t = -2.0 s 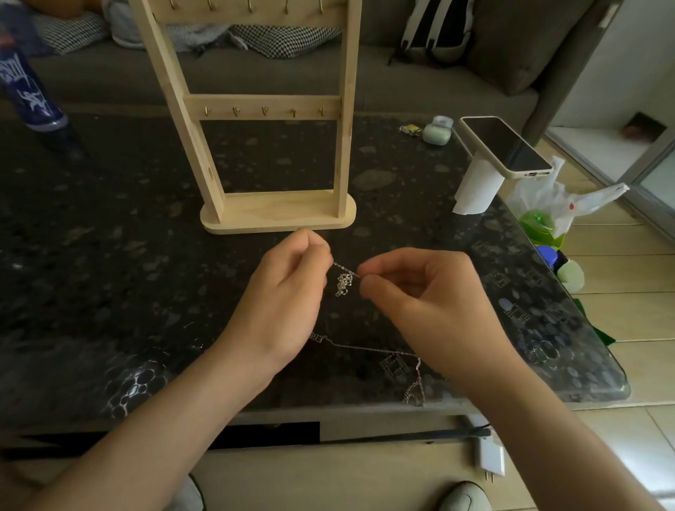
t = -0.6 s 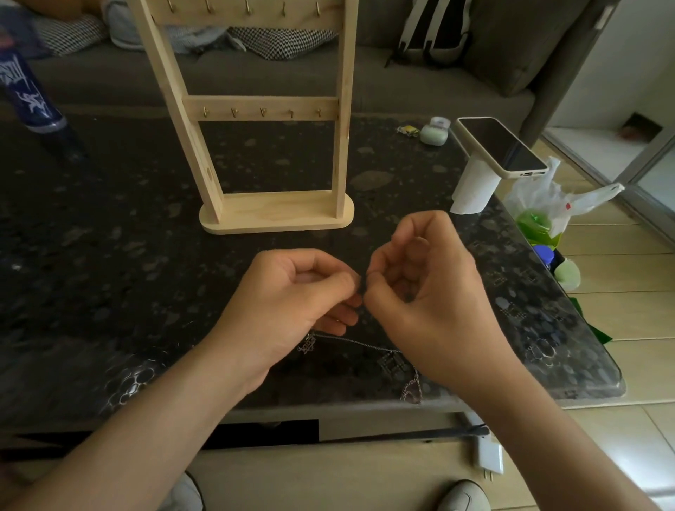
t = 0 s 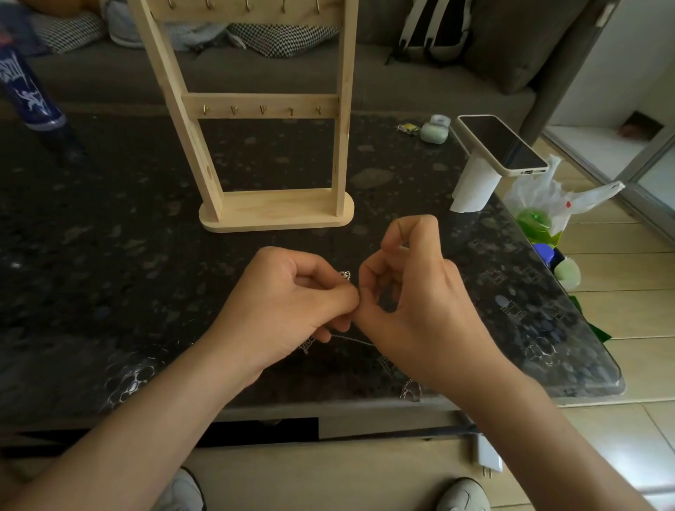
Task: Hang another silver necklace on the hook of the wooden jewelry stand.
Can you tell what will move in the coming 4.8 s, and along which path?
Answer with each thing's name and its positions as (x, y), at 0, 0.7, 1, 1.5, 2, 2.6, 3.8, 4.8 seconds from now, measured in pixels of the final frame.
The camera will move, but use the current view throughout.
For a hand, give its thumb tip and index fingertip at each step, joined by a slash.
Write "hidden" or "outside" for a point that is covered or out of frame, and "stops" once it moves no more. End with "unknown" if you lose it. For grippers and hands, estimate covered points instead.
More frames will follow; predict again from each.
thin silver pendant necklace: (351, 339) (358, 341) (361, 342) (359, 341) (356, 340) (370, 345) (358, 341) (363, 343)
left hand: (349, 298)/(355, 303) (356, 290)/(363, 287) (357, 286)/(363, 284) (359, 294)/(359, 296) (360, 294)/(355, 291) (365, 295)/(352, 296) (362, 293)/(359, 283) (355, 301)/(350, 294)
right hand: (357, 294)/(385, 255) (366, 282)/(404, 253) (367, 281)/(401, 254) (364, 291)/(390, 265) (364, 289)/(386, 256) (366, 297)/(373, 277) (363, 287)/(393, 251) (363, 295)/(378, 271)

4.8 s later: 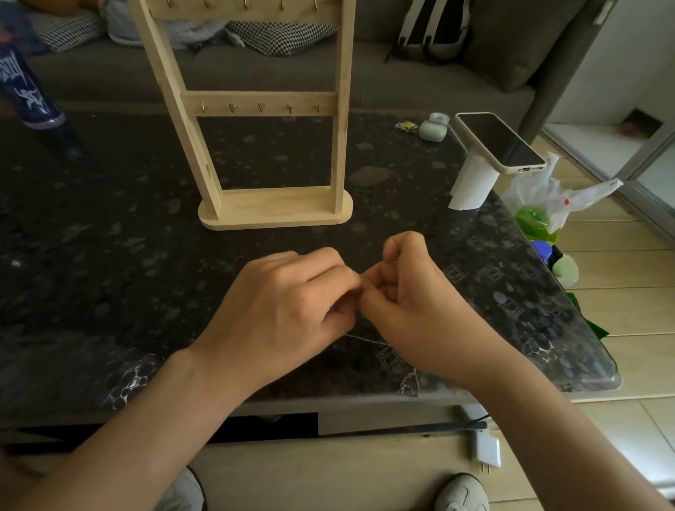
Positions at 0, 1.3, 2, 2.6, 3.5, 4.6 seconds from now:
left hand: (353, 297)/(348, 290) (360, 302)/(356, 296) (361, 303)/(368, 287) (356, 325)/(349, 319) (347, 290)/(349, 289) (360, 295)/(359, 288)
right hand: (361, 291)/(376, 267) (361, 294)/(373, 262) (364, 290)/(376, 256) (349, 309)/(371, 273) (350, 292)/(375, 255) (354, 290)/(377, 253)

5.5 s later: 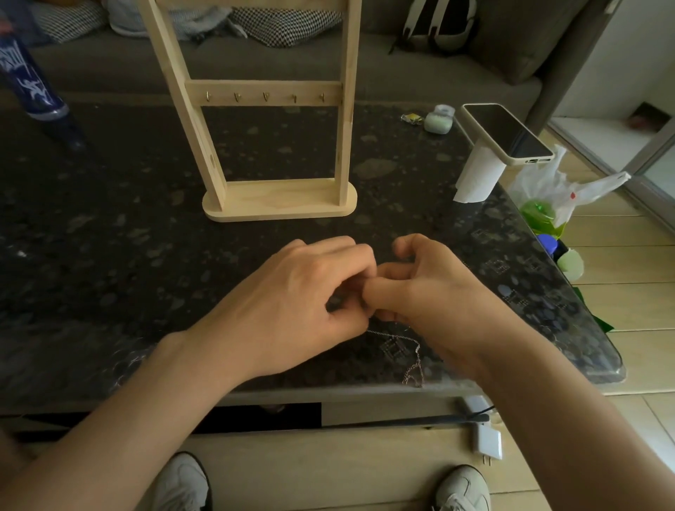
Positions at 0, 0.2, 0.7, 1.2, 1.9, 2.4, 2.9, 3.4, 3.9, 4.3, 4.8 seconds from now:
thin silver pendant necklace: (378, 333) (359, 329) (354, 328) (347, 326) (344, 324) (342, 288) (334, 304) (335, 305) (339, 305) (326, 314) (335, 307)
left hand: (369, 305)/(371, 301) (359, 277)/(358, 278) (349, 255)/(348, 261) (351, 274)/(350, 266) (344, 237)/(347, 247) (337, 194)/(343, 205) (349, 210)/(347, 206) (360, 229)/(357, 221) (355, 227)/(355, 226) (339, 212)/(344, 222) (345, 213)/(343, 212)
right hand: (356, 297)/(377, 251) (357, 293)/(361, 266) (362, 260)/(353, 263) (358, 268)/(350, 267) (361, 240)/(394, 202) (363, 199)/(360, 167) (354, 215)/(351, 211) (352, 227)/(350, 231) (353, 222)/(357, 238) (348, 230)/(351, 220) (354, 226)/(353, 230)

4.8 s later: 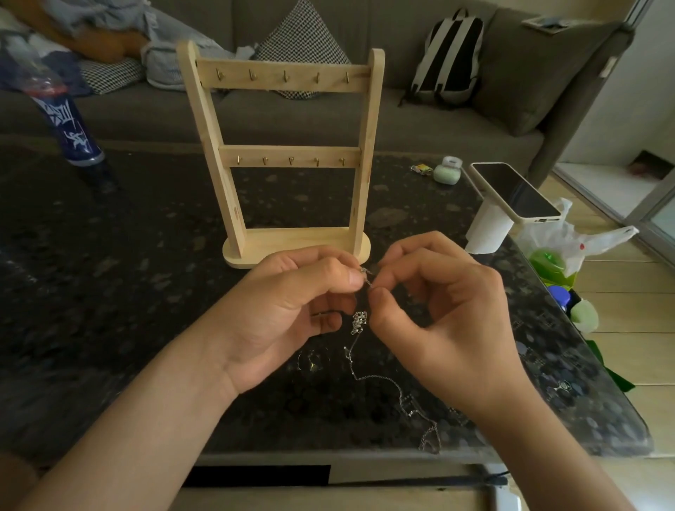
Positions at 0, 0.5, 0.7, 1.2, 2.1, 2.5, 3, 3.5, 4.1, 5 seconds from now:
thin silver pendant necklace: (355, 377) (367, 376) (367, 373) (326, 417) (362, 429) (354, 424) (350, 423) (344, 420) (352, 400) (350, 408)
left hand: (367, 283)/(364, 282) (363, 282)/(369, 293) (357, 273)/(351, 297) (365, 319)/(347, 348) (399, 361)/(400, 368) (389, 343)/(398, 351) (377, 334)/(385, 342) (360, 333)/(372, 349) (357, 341)/(365, 351) (362, 327)/(376, 339)
right hand: (374, 295)/(374, 298) (373, 301)/(376, 302) (374, 298)/(368, 302) (412, 310)/(405, 296) (402, 350)/(410, 341) (417, 457)/(419, 440) (428, 432)/(441, 458) (403, 347)/(402, 358) (392, 329)/(389, 345) (381, 335)/(375, 348)

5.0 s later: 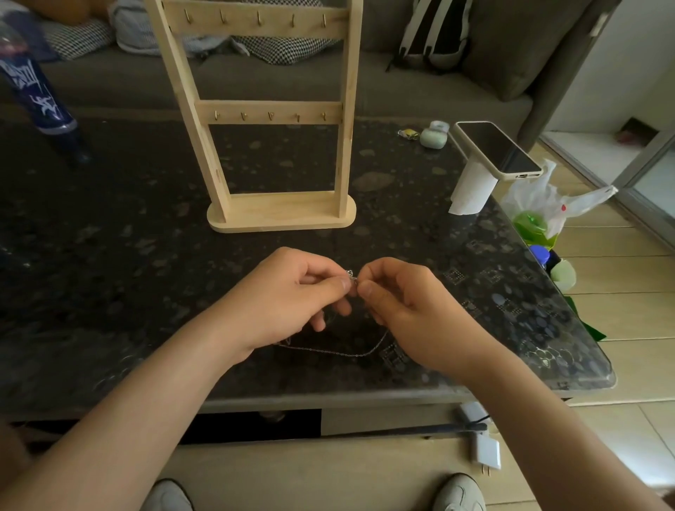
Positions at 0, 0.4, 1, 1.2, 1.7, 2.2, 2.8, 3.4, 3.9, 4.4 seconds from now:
left hand: (346, 278)/(360, 289) (352, 277)/(364, 293) (351, 268)/(360, 270) (356, 267)/(363, 268) (364, 285)/(372, 273) (364, 285)/(360, 277) (363, 281)/(361, 274) (357, 269)/(356, 266) stops
right hand: (365, 286)/(359, 298) (368, 278)/(362, 288) (374, 274)/(370, 287) (372, 270)/(361, 293) (373, 273)/(362, 300) (367, 277)/(365, 302) (369, 276)/(365, 287) (372, 264)/(361, 287) (373, 262)/(360, 285) (374, 260)/(367, 272)

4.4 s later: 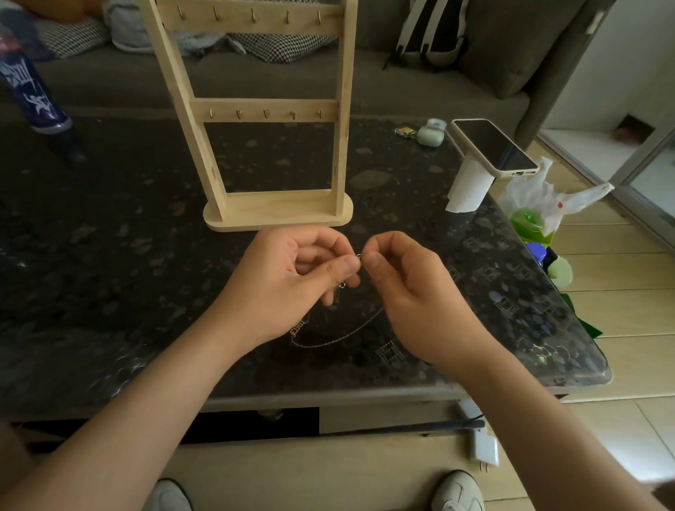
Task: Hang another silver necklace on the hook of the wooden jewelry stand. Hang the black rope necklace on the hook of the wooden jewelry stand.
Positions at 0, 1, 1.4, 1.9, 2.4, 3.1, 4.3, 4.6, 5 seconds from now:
thin silver pendant necklace: (331, 342) (331, 326) (318, 302) (297, 153) (312, 120) (319, 119) stops
chunky silver chain necklace: (342, 284) (342, 284) (342, 284) (342, 284) (342, 284) (342, 284) (336, 283) (342, 258) (340, 233)
left hand: (351, 264)/(352, 262) (347, 278)/(351, 275) (325, 198)/(333, 207) (307, 71)/(309, 66) (293, 57)/(294, 54) (306, 128)/(299, 98) (322, 279)/(329, 261) (348, 249)/(341, 247) (336, 226)/(341, 218)
right hand: (370, 257)/(363, 269) (357, 234)/(345, 245) (343, 171)/(331, 171) outside outside (340, 62)/(338, 50) (346, 273)/(341, 265) (355, 257)/(350, 257) (352, 230)/(358, 234)

